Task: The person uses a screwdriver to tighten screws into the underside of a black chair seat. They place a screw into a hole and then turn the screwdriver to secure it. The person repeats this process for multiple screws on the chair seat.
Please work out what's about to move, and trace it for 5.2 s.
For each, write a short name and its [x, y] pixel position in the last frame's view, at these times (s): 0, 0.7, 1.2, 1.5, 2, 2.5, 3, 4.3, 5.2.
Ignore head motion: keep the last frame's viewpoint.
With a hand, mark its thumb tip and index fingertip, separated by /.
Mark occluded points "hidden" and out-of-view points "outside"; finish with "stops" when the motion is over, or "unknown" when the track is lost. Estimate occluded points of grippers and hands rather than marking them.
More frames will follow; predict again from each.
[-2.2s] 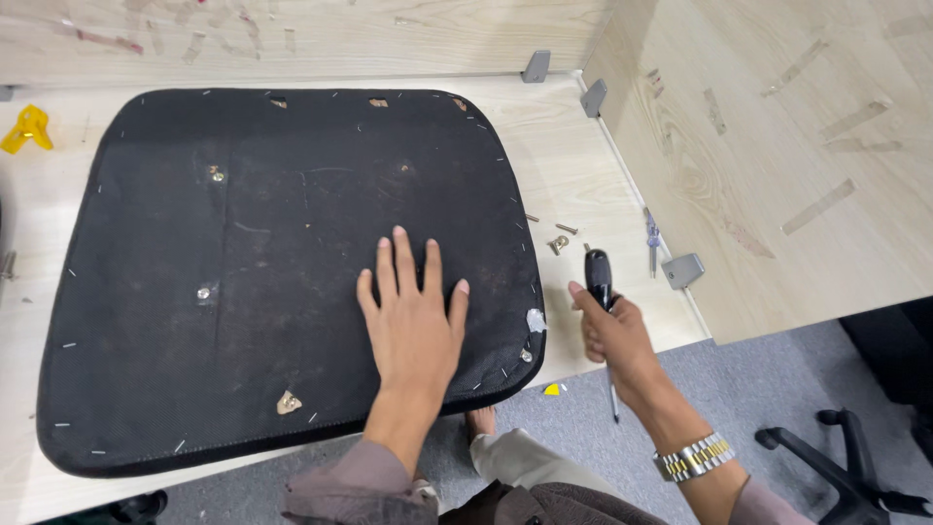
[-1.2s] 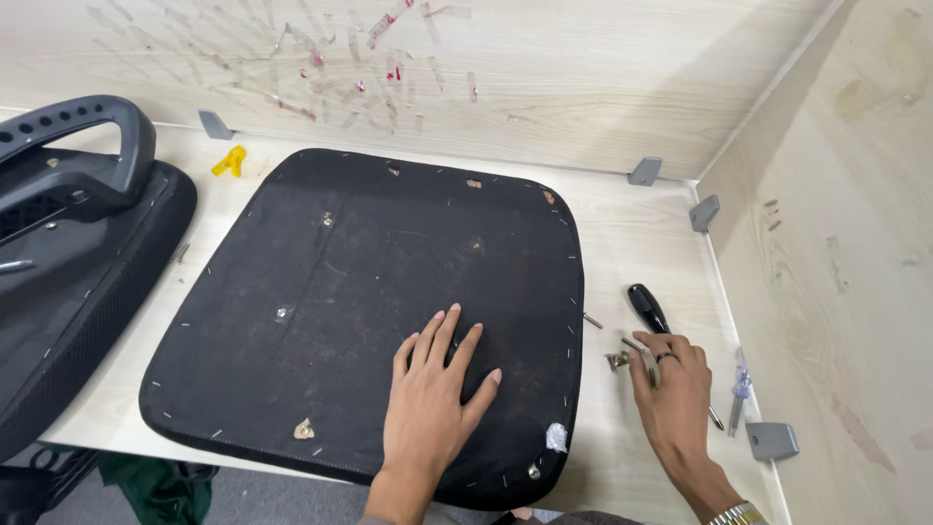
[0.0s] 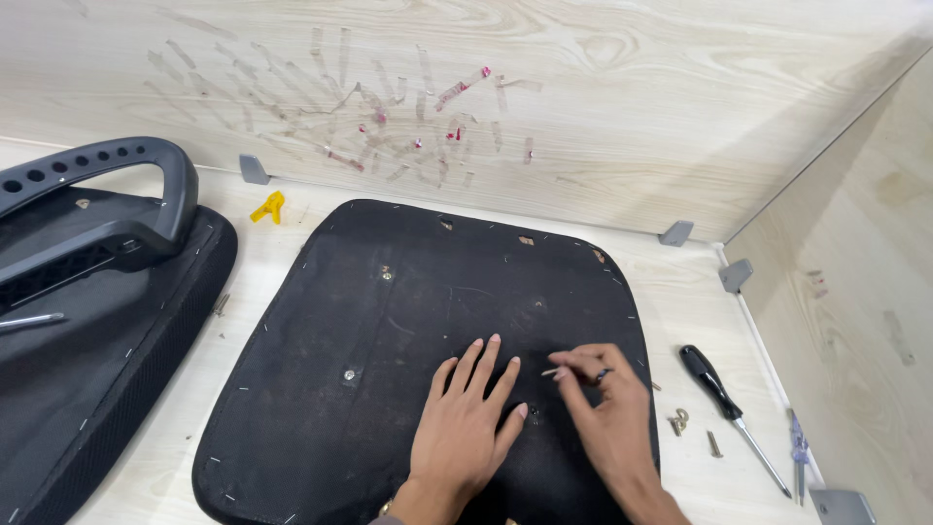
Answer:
metal screw: [554, 372] [553, 376] [553, 379] [551, 378] [549, 377] [552, 392] [550, 397] [543, 399] [544, 393]
left hand: [527, 408]/[513, 359] [543, 382]/[540, 343] [547, 411]/[544, 381] [548, 405]/[543, 389] [551, 412]/[544, 403] [554, 412]/[542, 415] [550, 411]/[534, 423] [543, 413]/[539, 401] [540, 407]/[539, 397]
right hand: [569, 373]/[561, 358] [555, 374]/[553, 361] [560, 378]/[559, 359] [553, 382]/[549, 369] [546, 383]/[544, 368] [546, 391]/[552, 392] [549, 395]/[552, 400] [547, 407]/[547, 401] [546, 401]/[541, 392]

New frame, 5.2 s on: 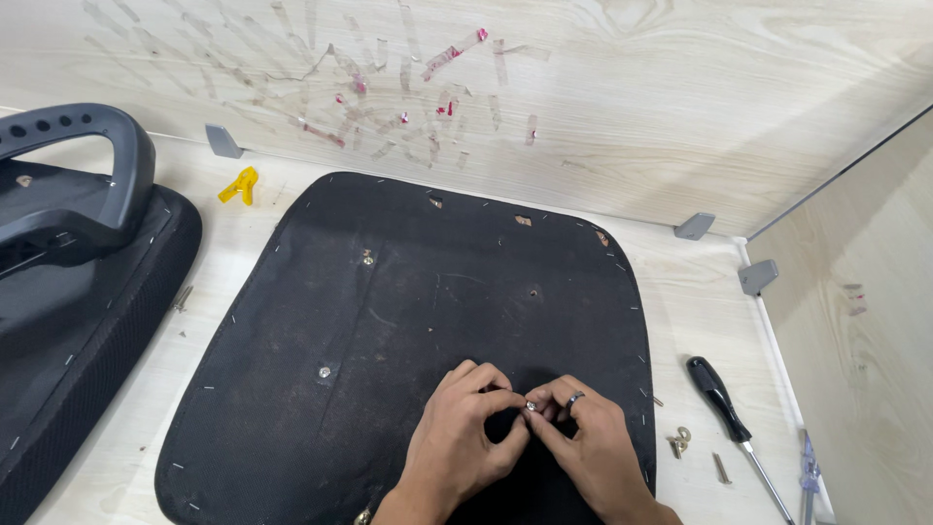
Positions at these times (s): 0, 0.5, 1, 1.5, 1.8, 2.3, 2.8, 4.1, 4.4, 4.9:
black-handled screwdriver: [738, 430] [738, 430] [738, 430] [738, 430] [738, 430] [738, 430] [758, 461] [651, 372] [602, 375] [616, 377]
left hand: [525, 423]/[525, 411] [519, 416]/[519, 402] [510, 414]/[520, 400] [515, 417]/[522, 402] [519, 418]/[521, 409] [525, 422]/[524, 406] [531, 409]/[535, 397] [548, 412]/[544, 388] [544, 409]/[545, 387] [546, 416]/[543, 394]
right hand: [533, 413]/[528, 402] [525, 409]/[533, 411] [519, 409]/[533, 421] [532, 416]/[533, 411] [524, 408]/[546, 428] [522, 411]/[544, 427] [673, 380]/[674, 384] [679, 370]/[672, 346] [613, 380]/[612, 352] [626, 391]/[649, 356]

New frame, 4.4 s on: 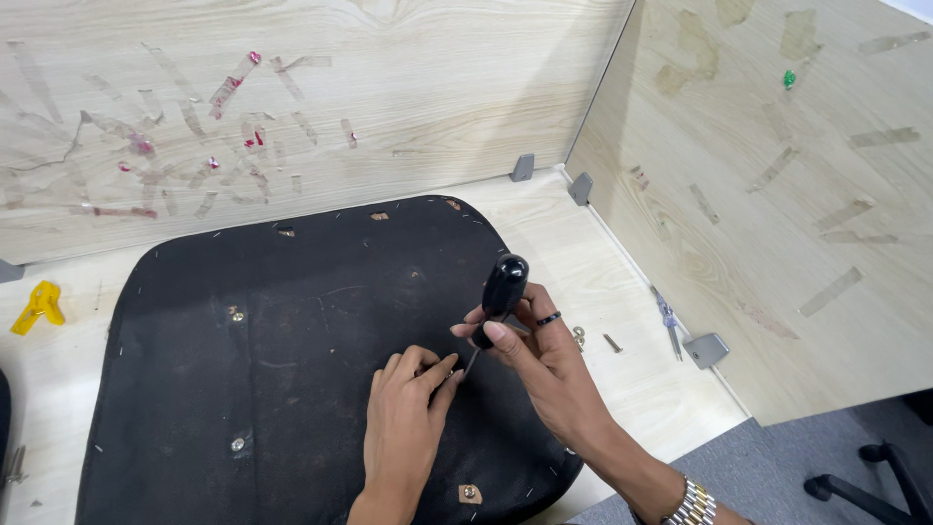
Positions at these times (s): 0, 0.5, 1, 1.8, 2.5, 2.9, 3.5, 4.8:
black-handled screwdriver: [488, 324] [503, 324] [496, 330] [480, 321] [473, 332] [480, 323] [500, 300] [465, 317]
left hand: [457, 376]/[451, 357] [460, 380]/[452, 365] [461, 381]/[452, 366] [458, 386]/[452, 378] [459, 385]/[452, 372] [456, 383]/[452, 374] [458, 372]/[451, 365] [453, 378]/[447, 372]
right hand: [494, 322]/[486, 302] [505, 325]/[513, 291] [499, 328]/[501, 301] [477, 322]/[468, 293] [453, 353]/[458, 327] [478, 330]/[459, 303] [498, 316]/[479, 285] [463, 330]/[451, 309]

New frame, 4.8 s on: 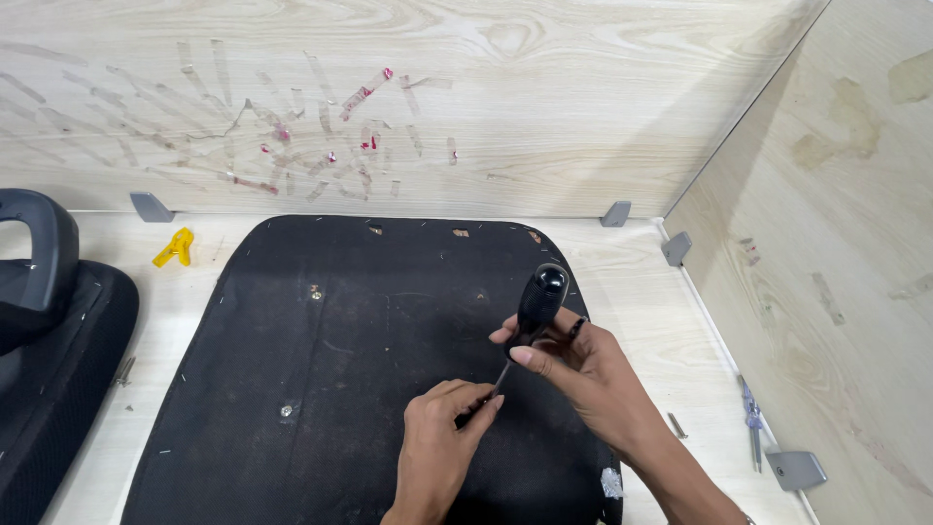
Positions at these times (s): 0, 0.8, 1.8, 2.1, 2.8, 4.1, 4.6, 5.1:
black-handled screwdriver: [520, 340] [514, 342] [499, 338] [511, 342] [526, 340] stops
right hand: [517, 353]/[509, 330] [491, 363]/[502, 346] [502, 353]/[485, 313] [491, 362]/[505, 338] [505, 356]/[517, 344] [505, 357]/[511, 349] [513, 356]/[508, 341] [530, 355]/[518, 331]

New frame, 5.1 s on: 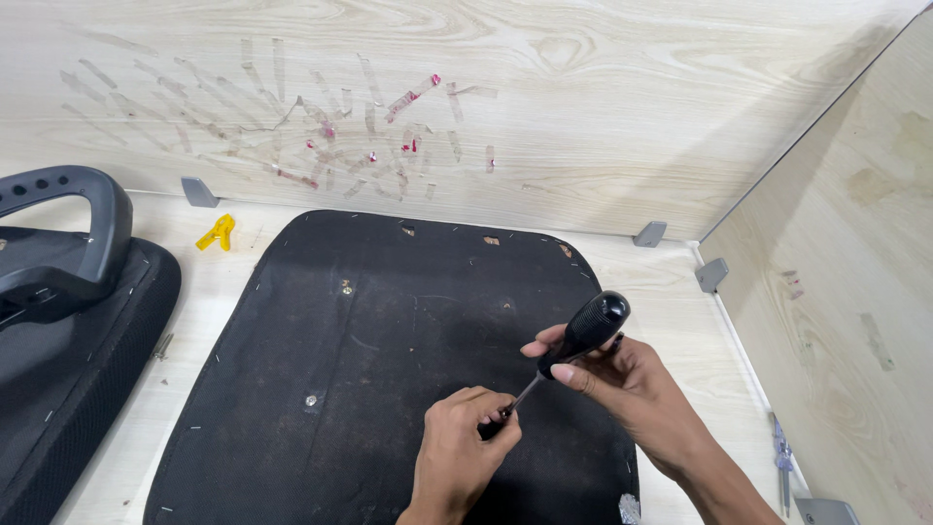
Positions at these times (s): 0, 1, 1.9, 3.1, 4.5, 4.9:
black-handled screwdriver: [555, 357] [558, 349] [551, 346] [534, 364] [549, 354] [540, 353]
right hand: [558, 369]/[547, 343] [544, 355]/[542, 341] [548, 362]/[538, 331] [514, 385]/[520, 359] [533, 371]/[528, 359] [538, 368]/[521, 331]

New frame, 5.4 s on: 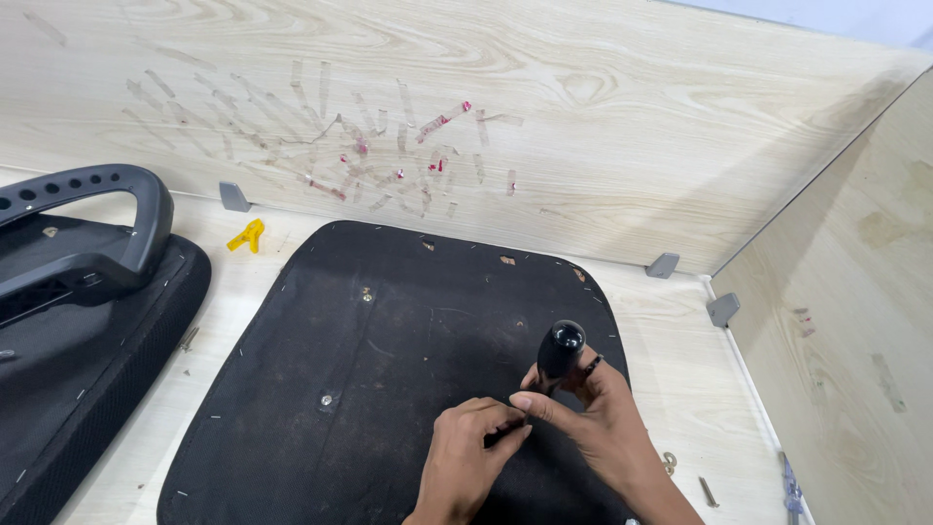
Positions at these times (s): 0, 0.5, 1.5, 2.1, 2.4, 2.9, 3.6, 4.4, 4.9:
black-handled screwdriver: [547, 379] [554, 359] [571, 371] [556, 367] [547, 356] [564, 361] [566, 369] [570, 356] [565, 366]
right hand: [517, 400]/[531, 384] [547, 368]/[543, 350] [543, 376]/[553, 367] [528, 381]/[547, 370] [554, 365]/[544, 337] [536, 369]/[553, 358] [535, 377]/[540, 377] [554, 360]/[549, 343] [536, 374]/[546, 376]

